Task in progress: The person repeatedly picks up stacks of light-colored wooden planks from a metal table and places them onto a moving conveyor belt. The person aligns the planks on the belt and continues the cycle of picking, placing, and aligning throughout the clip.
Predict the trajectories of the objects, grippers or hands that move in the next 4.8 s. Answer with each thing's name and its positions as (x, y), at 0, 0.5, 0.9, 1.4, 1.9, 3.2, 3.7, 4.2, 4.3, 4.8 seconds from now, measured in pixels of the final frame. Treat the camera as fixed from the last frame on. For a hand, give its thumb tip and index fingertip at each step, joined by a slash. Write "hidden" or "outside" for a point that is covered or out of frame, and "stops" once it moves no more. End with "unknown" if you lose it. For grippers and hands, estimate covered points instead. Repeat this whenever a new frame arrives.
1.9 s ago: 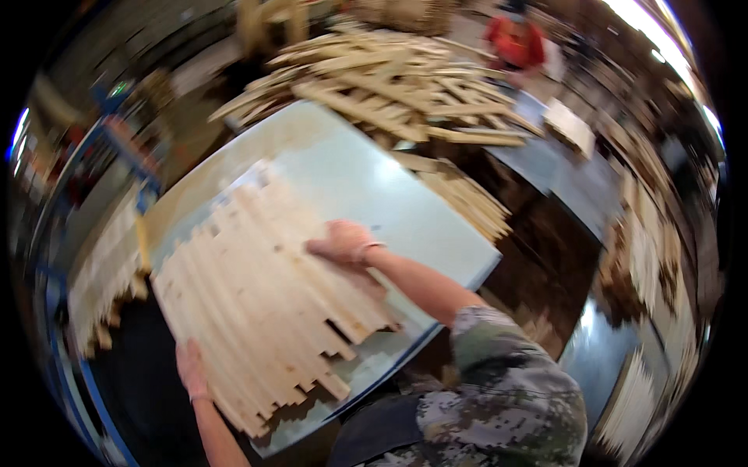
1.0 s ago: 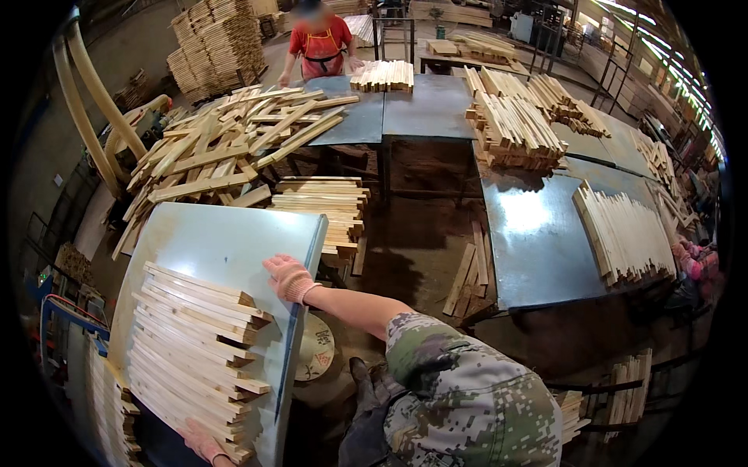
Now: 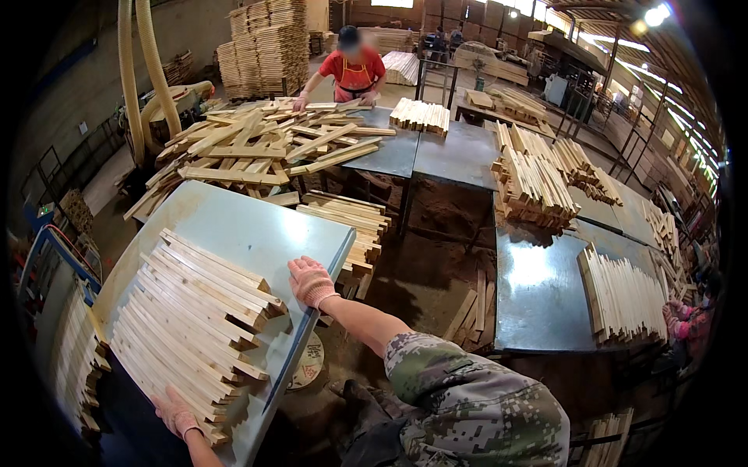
batch of light wooden planks: (187, 327) (192, 325) (192, 324) (191, 324) (191, 326) (192, 325) (193, 323) (185, 336) (182, 340) (179, 343)

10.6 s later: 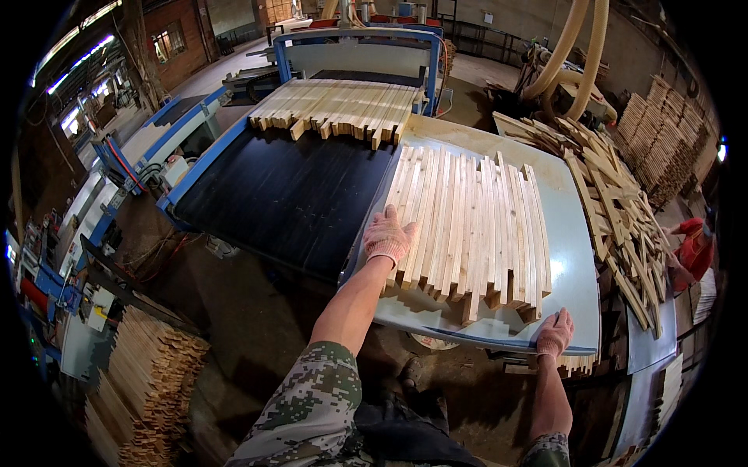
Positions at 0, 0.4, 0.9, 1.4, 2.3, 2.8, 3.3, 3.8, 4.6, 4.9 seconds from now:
batch of light wooden planks: (464, 228) (465, 227) (465, 227) (463, 227) (462, 227) (367, 206) (264, 176) (275, 170) hidden hidden
left hand: (412, 226)/(386, 207) (412, 226)/(386, 209) (412, 225)/(387, 211) (412, 228)/(387, 215) (411, 239)/(389, 217) (311, 207)/(296, 191) (234, 181)/(220, 172) (233, 154)/(228, 145) (389, 365)/(379, 364) (384, 366)/(374, 360)
right hand: (554, 317)/(565, 310) (554, 316)/(564, 310) (553, 316)/(564, 310) (558, 316)/(564, 309) (536, 244)/(542, 262) (446, 233)/(459, 245) (304, 191)/(319, 199) (292, 267)/(296, 258) (355, 463)/(347, 465) (363, 462)/(350, 459)

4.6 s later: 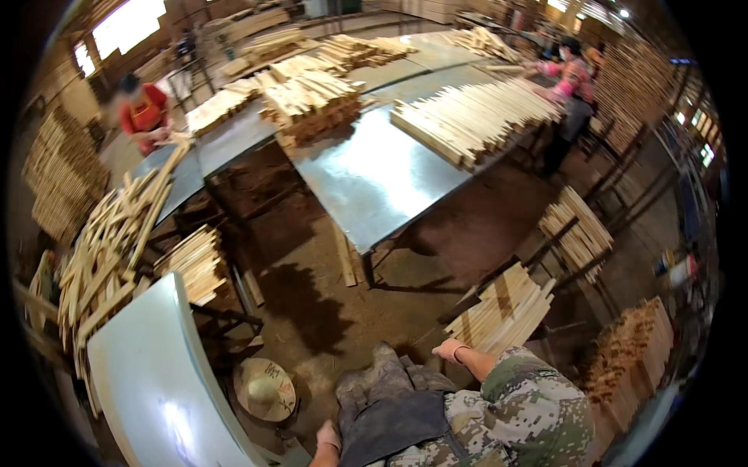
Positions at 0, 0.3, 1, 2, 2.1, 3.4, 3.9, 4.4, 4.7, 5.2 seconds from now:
single light wooden plank: hidden hidden hidden (241, 77) (241, 77) (238, 83) (234, 84) (292, 67) (319, 89) (306, 79)
left hand: (330, 415)/(337, 421) (336, 416)/(340, 425) (271, 275)/(277, 279) (231, 225)/(234, 232) (229, 219)/(232, 225) (220, 198)/(224, 202) (217, 188)/(220, 190) (216, 188)/(219, 192) (217, 182)/(216, 186) (222, 182)/(223, 187)
right hand: (434, 355)/(444, 354) (427, 351)/(436, 358) (350, 287)/(356, 293) (256, 183)/(263, 190) (255, 180)/(261, 186) (255, 100)/(259, 94) (237, 101)/(239, 105) (276, 99)/(281, 103) (302, 117)/(312, 119) (263, 115)/(272, 108)

